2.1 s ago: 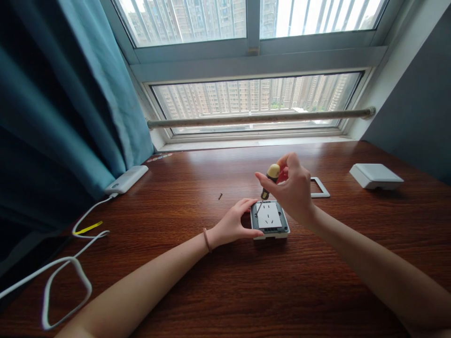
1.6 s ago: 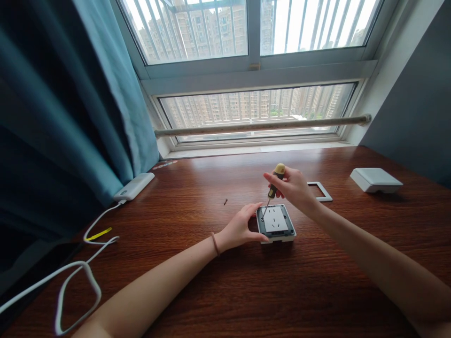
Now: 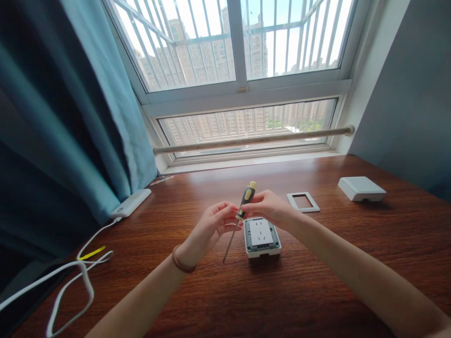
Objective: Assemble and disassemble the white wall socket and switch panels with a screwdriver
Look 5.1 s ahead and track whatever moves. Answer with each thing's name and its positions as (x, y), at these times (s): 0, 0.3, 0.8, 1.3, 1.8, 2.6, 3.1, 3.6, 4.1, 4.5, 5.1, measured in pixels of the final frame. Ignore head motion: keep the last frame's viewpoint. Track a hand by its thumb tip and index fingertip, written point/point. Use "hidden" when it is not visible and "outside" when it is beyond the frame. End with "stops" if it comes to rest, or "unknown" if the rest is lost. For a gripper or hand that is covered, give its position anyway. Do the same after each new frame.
yellow and black screwdriver: (240, 215) (240, 204) (248, 188) (247, 195) (252, 199) (270, 203) (264, 207) (263, 202) (257, 202) (266, 203) (260, 200)
small dark screw: hidden hidden (272, 214) (268, 223) (268, 224) hidden hidden hidden hidden hidden hidden
left hand: (239, 212)/(241, 212) (246, 210)/(244, 207) (251, 188)/(251, 184) (251, 197)/(248, 193) (258, 203)/(253, 199) (277, 215)/(274, 205) (272, 218)/(270, 210) (266, 210)/(257, 177) (262, 202)/(249, 181) (269, 206)/(266, 180) (263, 193)/(260, 178)
right hand: (242, 210)/(240, 211) (246, 205)/(244, 203) (273, 221)/(273, 209) (272, 228)/(270, 211) (271, 229)/(269, 212) (271, 231)/(268, 214) (273, 230)/(269, 215) (280, 254)/(264, 212) (279, 253)/(264, 215) stops

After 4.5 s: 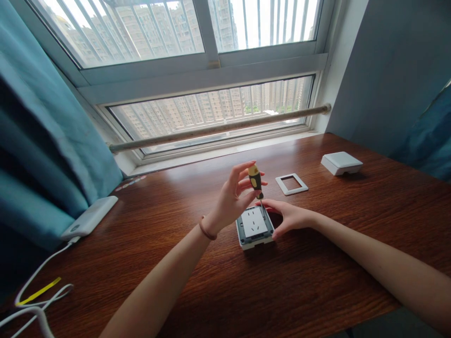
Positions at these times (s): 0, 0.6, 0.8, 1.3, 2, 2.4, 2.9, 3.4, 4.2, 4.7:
yellow and black screwdriver: (259, 192) (250, 189) (250, 188) (249, 188) (251, 187) (250, 188) (259, 193) (254, 190) stops
left hand: (262, 194)/(256, 166) (254, 181)/(248, 164) (251, 178)/(247, 159) (256, 183)/(243, 159) (260, 188)/(250, 163) (256, 185)/(248, 162) (265, 190)/(267, 168) (258, 188)/(259, 161) (260, 189)/(259, 162) (255, 181)/(256, 159)
right hand: (275, 240)/(255, 205) (275, 240)/(255, 205) (272, 238)/(255, 204) (267, 234)/(256, 200) stops

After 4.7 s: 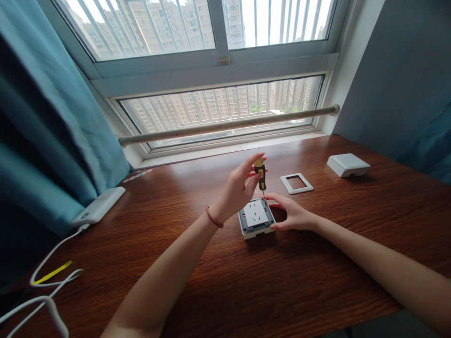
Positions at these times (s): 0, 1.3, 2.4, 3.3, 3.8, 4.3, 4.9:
left hand: (263, 177)/(266, 155) (270, 183)/(266, 160) (271, 184)/(267, 163) (271, 185)/(268, 161) (267, 184)/(267, 153) (264, 180)/(260, 153) (274, 189)/(267, 161)

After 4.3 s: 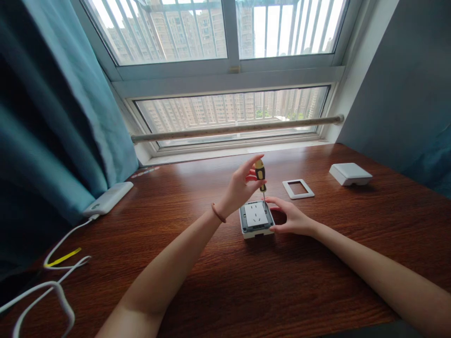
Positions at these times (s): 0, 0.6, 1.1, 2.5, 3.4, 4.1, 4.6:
left hand: (266, 183)/(263, 156) (275, 191)/(270, 165) (276, 191)/(275, 164) (273, 190)/(273, 158) (276, 191)/(279, 168) (276, 188)/(272, 168) (273, 188)/(271, 160)

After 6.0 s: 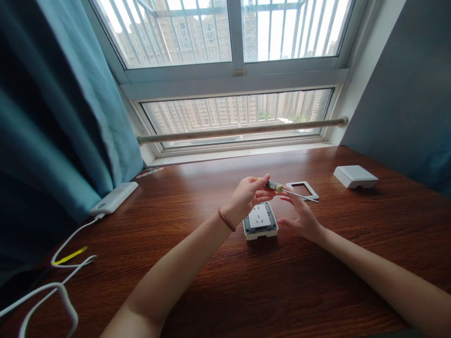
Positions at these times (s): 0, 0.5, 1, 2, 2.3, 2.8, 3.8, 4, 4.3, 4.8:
yellow and black screwdriver: (280, 189) (321, 185) (298, 204) (297, 204) (300, 205) (284, 201) stops
white square cover frame: (302, 191) (302, 191) (302, 191) (302, 191) (302, 191) (301, 189) (265, 216) (265, 216) (256, 207) (260, 213)
left hand: (271, 176)/(272, 183) (308, 219)/(309, 235) (255, 238)/(250, 201) (256, 234)/(251, 203) (256, 235)/(251, 203) (256, 234)/(252, 204) (267, 244)/(252, 200) (264, 239)/(250, 200) (249, 221)/(241, 197) (255, 233)/(248, 199)
right hand: (278, 221)/(280, 188) (294, 192)/(292, 201) (286, 205)/(286, 208) (287, 205)/(287, 199) (286, 205)/(287, 199) (295, 197)/(296, 192) (271, 233)/(269, 235) (271, 236)/(268, 236) (279, 210)/(271, 200) (280, 207)/(272, 204)

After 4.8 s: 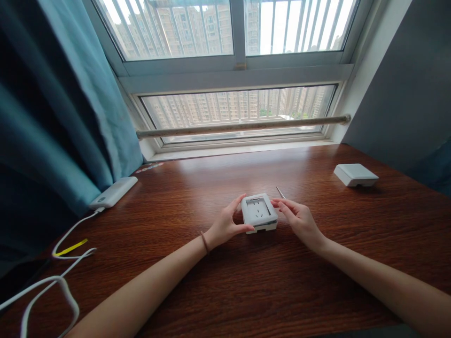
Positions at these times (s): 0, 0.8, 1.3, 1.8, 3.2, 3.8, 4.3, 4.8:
right hand: (279, 204)/(272, 201) (278, 206)/(271, 203) (275, 211)/(271, 203) (275, 213)/(270, 203) (269, 218)/(264, 203) (266, 226)/(265, 202) (266, 225)/(264, 202) (268, 230)/(266, 201)

